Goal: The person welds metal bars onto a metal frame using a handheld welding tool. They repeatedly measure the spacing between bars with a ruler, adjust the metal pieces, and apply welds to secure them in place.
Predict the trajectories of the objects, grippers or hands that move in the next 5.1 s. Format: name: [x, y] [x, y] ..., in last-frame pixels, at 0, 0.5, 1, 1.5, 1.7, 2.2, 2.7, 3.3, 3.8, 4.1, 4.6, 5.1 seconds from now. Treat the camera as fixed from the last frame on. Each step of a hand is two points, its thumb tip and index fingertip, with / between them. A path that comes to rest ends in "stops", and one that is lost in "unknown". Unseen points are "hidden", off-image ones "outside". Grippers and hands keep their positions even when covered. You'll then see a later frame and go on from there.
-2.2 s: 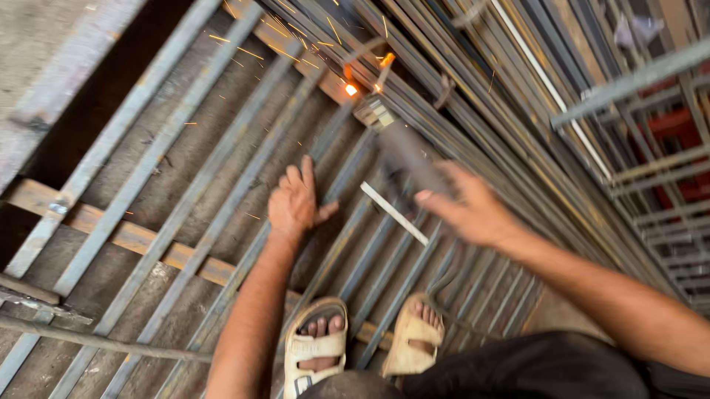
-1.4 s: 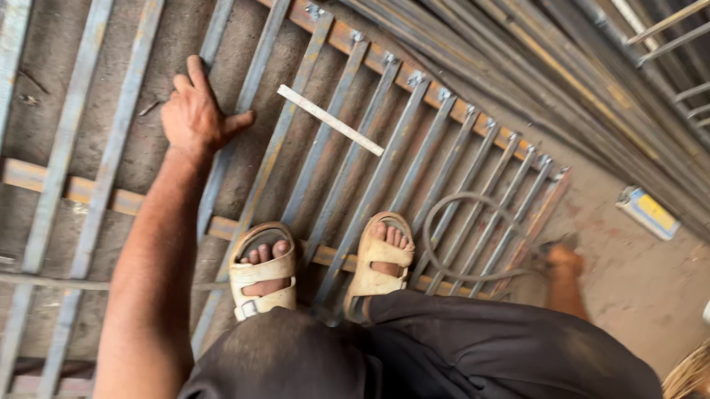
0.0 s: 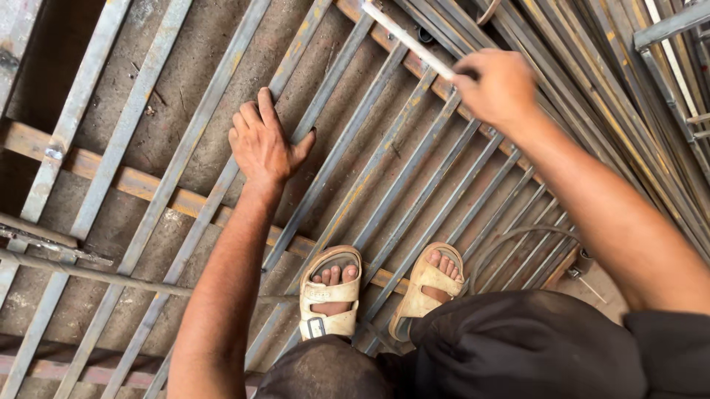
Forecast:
white ruler strip: [410, 42] [365, 41] [362, 39] [360, 35] [358, 33] [354, 32] [353, 31] [352, 30] [387, 88] [407, 110] stops
left hand: [311, 138]/[262, 89] [294, 134]/[243, 84] [292, 128]/[239, 78] [292, 129]/[239, 78] [291, 130]/[237, 78] [290, 130]/[236, 79] [290, 131]/[235, 79] [291, 132]/[237, 79] [292, 130]/[236, 78] [283, 136]/[229, 86] [332, 152]/[302, 100] [281, 146]/[238, 104]
right hand: [454, 80]/[458, 73] [399, 65]/[402, 62] [397, 63]/[399, 62] [399, 59]/[401, 55] [397, 58]/[400, 53] [395, 61]/[399, 58] [396, 61]/[399, 59] [397, 63]/[401, 64] [414, 116]/[413, 114] [478, 138]/[475, 133] [592, 262]/[603, 265] [630, 240]/[619, 226]

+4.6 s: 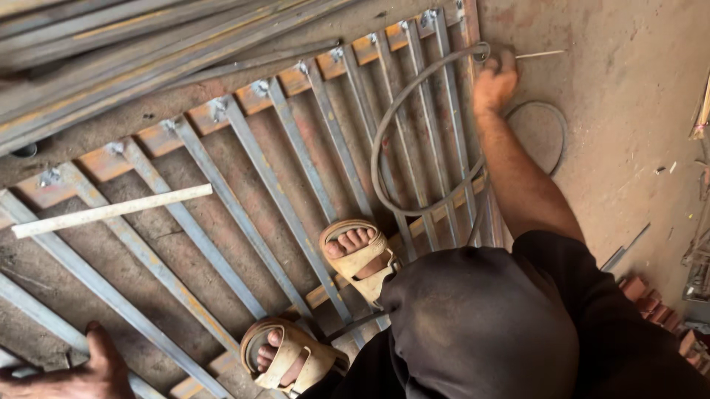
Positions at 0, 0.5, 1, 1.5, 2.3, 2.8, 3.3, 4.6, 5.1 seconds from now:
welding electrode holder: [495, 60] [489, 53] [310, 195] outside outside outside outside outside outside
left hand: [98, 329]/outside [103, 324]/[8, 368] [90, 324]/outside [84, 325]/outside [71, 327]/[11, 338] [90, 323]/[8, 336] [94, 319]/[2, 342] [93, 323]/outside [86, 321]/outside
right hand: [490, 55]/[506, 41] outside outside outside outside outside outside outside outside

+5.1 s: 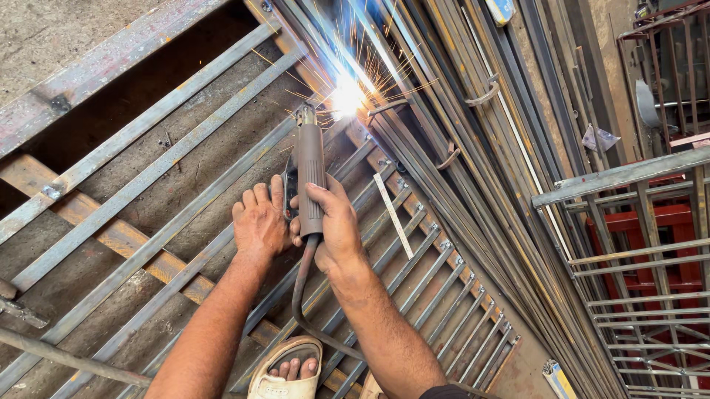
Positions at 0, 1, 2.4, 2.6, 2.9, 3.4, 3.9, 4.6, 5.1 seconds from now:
welding electrode holder: [309, 172] [481, 174] outside outside outside [512, 397] stops
white ruler strip: [394, 216] [394, 216] [394, 216] [394, 216] [394, 216] [394, 216] [387, 219] [336, 154] [338, 140]
right hand: [313, 186]/[309, 170] [458, 193]/[468, 158] outside [518, 388]/outside [503, 274]/[513, 265] [441, 242]/[440, 226] [392, 238]/[400, 236] [360, 175]/[360, 169] [358, 161]/[356, 158]

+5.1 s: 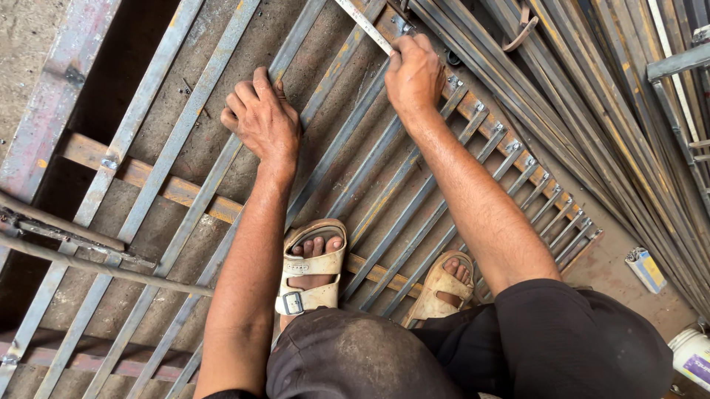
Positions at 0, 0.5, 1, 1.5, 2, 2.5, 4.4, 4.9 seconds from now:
welding electrode holder: [581, 295] [581, 295] [581, 295] [581, 295] [581, 295] [581, 295] [581, 293] [592, 283]
white ruler strip: [366, 27] [370, 24] [370, 24] [369, 25] [370, 25] [358, 63] [420, 223] [446, 205]
left hand: [278, 76]/[259, 59] [280, 79]/[260, 63] [280, 80]/[261, 64] [280, 79]/[261, 63] [282, 82]/[264, 68] [275, 84]/[257, 71] [212, 71]/[170, 47] [252, 80]/[205, 36]
right hand: [396, 51]/[393, 47] [400, 47]/[398, 42] [402, 46]/[400, 41] [399, 50]/[400, 44] [400, 52]/[400, 47] [389, 86]/[389, 84] [572, 274]/[581, 279] [477, 220]/[488, 210]

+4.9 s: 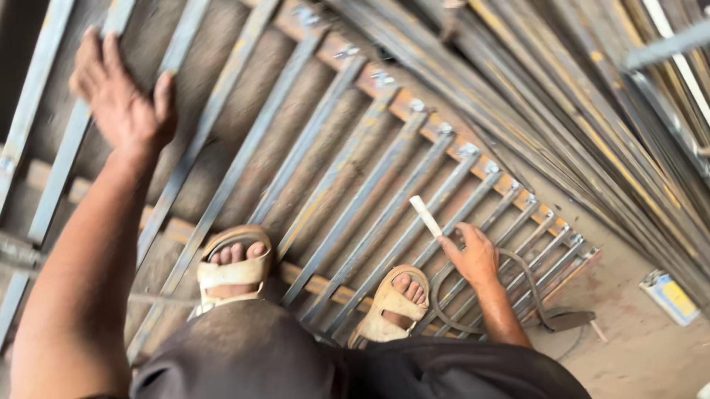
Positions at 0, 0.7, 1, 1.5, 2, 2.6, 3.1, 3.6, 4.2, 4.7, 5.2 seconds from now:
white ruler strip: [426, 217] outside outside outside outside [301, 12] [296, 13] [296, 12] [289, 10] [283, 9] [277, 5]
left hand: [165, 83]/[109, 39] [142, 48]/[84, 32] [139, 51]/[106, 36] [143, 50]/[121, 43] [142, 50]/[120, 43] [158, 85]/[118, 47] [157, 85]/[110, 41] [154, 86]/[109, 40] stops
right hand: [443, 237]/[458, 226] [332, 22]/[339, 5] [265, 7]/[274, 6] [273, 5]/[281, 7] [273, 3]/[282, 6] [322, 39]/[331, 36] [318, 37]/[327, 35] [327, 37]/[334, 36] stops

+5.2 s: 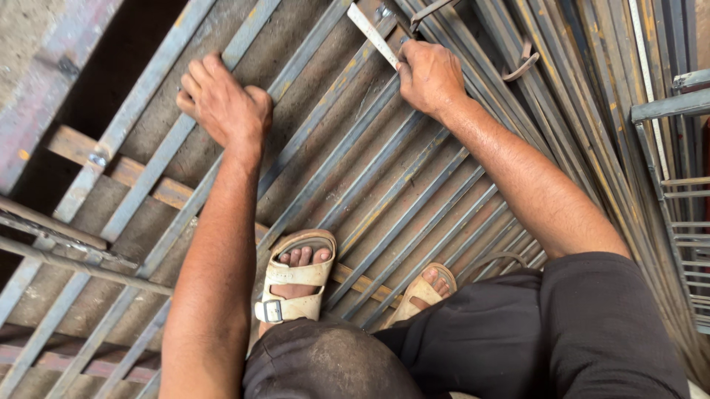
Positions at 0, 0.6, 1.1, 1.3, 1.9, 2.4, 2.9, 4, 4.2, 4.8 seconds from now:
welding electrode holder: hidden hidden [543, 319] [538, 319] [544, 272] [575, 58] [305, 72] [310, 61] [311, 61] [309, 71]
white ruler strip: [375, 37] [408, 126] stops
right hand: [401, 66]/[408, 66] [523, 182]/[529, 183] [537, 306]/[535, 325] [535, 302]/[535, 318] [677, 280]/[674, 280] [578, 115]/[553, 97] [302, 129]/[299, 127] [307, 102]/[306, 106] [309, 103]/[307, 105] [310, 108]/[311, 104]

